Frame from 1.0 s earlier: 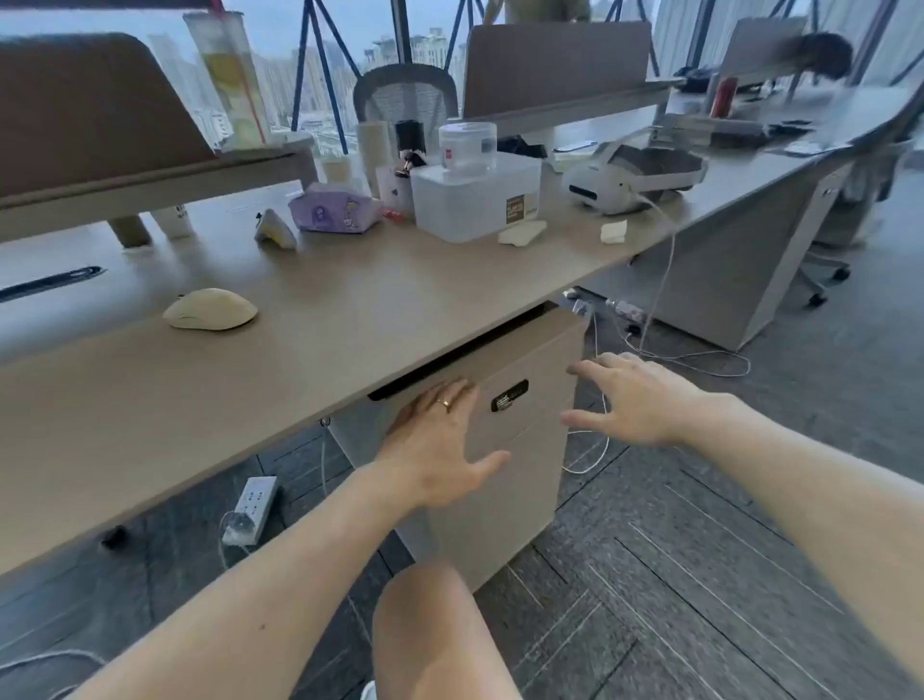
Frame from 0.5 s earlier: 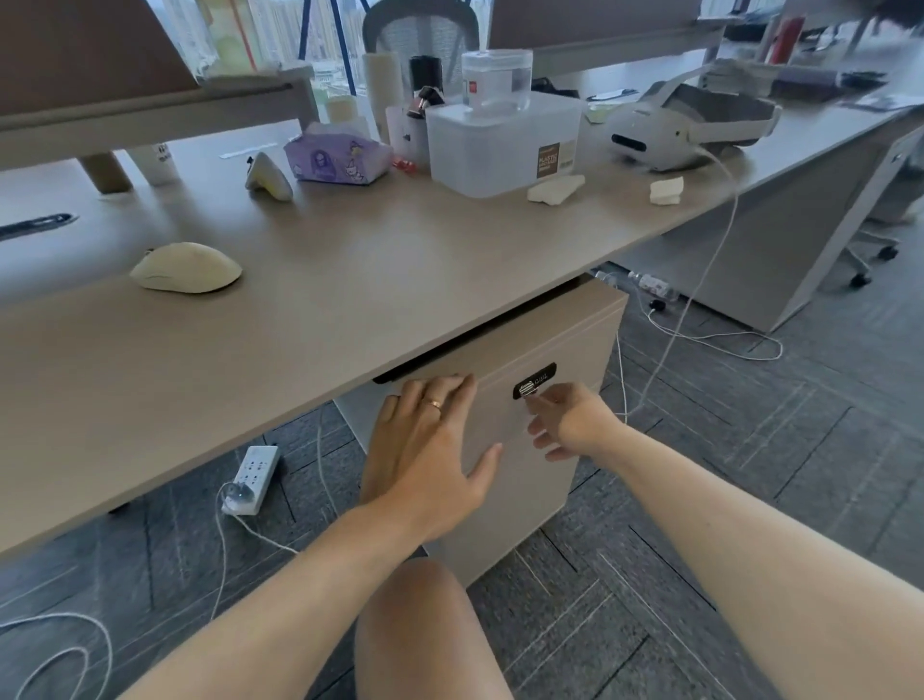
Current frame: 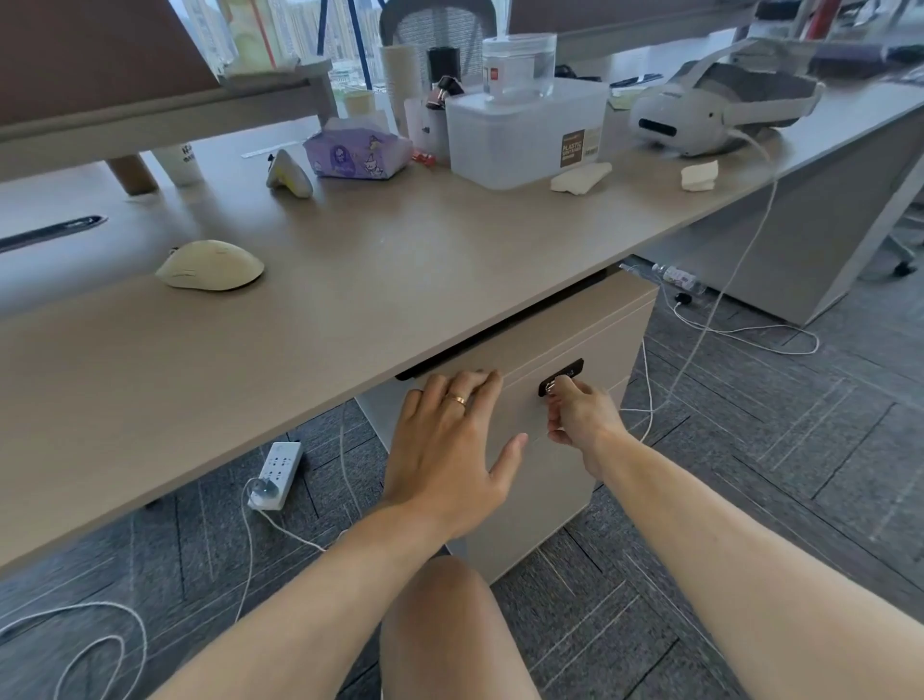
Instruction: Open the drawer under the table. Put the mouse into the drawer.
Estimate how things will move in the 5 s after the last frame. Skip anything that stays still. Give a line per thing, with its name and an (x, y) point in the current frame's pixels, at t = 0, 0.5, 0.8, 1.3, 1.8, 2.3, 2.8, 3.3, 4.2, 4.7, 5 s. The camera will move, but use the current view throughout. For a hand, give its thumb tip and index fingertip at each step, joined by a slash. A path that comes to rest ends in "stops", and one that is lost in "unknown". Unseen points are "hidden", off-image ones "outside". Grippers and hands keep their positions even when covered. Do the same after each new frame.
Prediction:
beige top drawer with black lock: (554, 390) (589, 417) (618, 450) (641, 477) (635, 475) (629, 467) stops
cream computer mouse: (211, 266) (211, 266) (211, 266) (211, 266) (211, 266) (211, 266) (211, 266) (211, 266) (289, 327) (565, 323) (601, 355)
left hand: (521, 432)/(492, 374) (530, 425)/(494, 377) (546, 454)/(497, 369) (557, 482)/(500, 367) (567, 465)/(500, 369) (424, 358)/(397, 278) (112, 377)/(106, 343) (124, 368)/(107, 324) (152, 398)/(150, 352) (528, 486)/(485, 371) (556, 482)/(483, 364)
right hand: (557, 385)/(546, 398) (615, 432)/(603, 453) (680, 490)/(671, 514) (745, 543)/(736, 572) (745, 545)/(733, 612) (612, 376)/(644, 429) (255, 323)/(292, 293) (168, 289)/(167, 226) (282, 357)/(251, 310) (555, 354)/(549, 285) (588, 386)/(592, 318)

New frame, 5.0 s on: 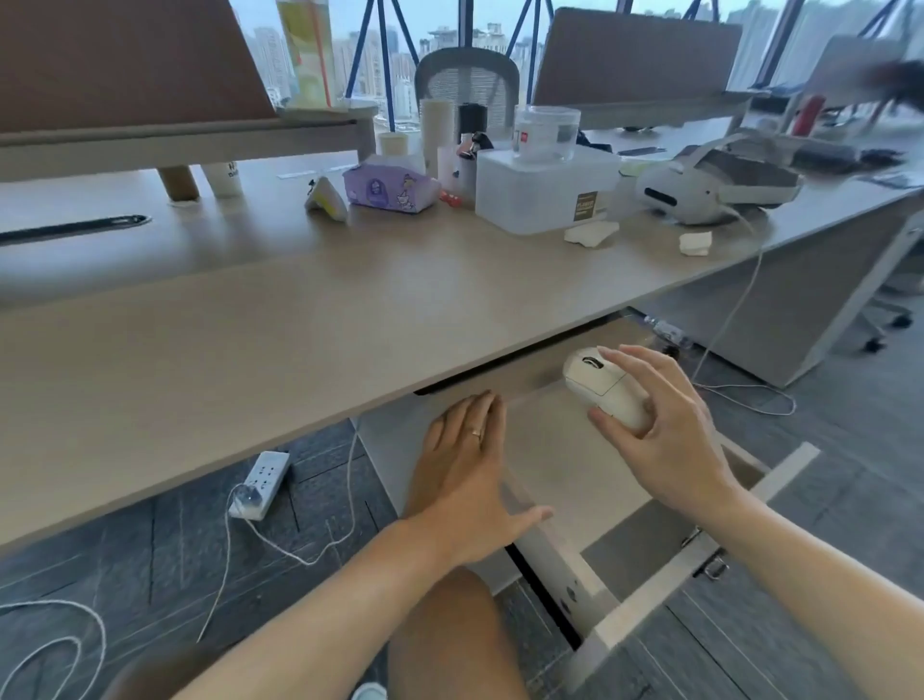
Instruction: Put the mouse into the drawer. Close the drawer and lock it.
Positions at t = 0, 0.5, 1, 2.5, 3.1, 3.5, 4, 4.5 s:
beige top drawer with black lock: (650, 517) (650, 517) (650, 517) (624, 494) (578, 445) (557, 424) stops
cream computer mouse: (608, 388) (591, 441) (587, 457) (591, 452) (591, 452) hidden hidden hidden
left hand: (559, 500)/(500, 387) (553, 494)/(500, 398) (551, 494)/(498, 400) (578, 495)/(508, 393) (521, 459)/(505, 403) (460, 443)/(498, 401) (458, 445)/(500, 401) (502, 462)/(507, 391)
right hand: (593, 415)/(601, 356) (591, 462)/(580, 420) (583, 481)/(577, 430) (676, 465)/(688, 476) (598, 424)/(595, 419) (559, 402)/(559, 396) (558, 401)/(554, 396) (550, 451)/(589, 411)

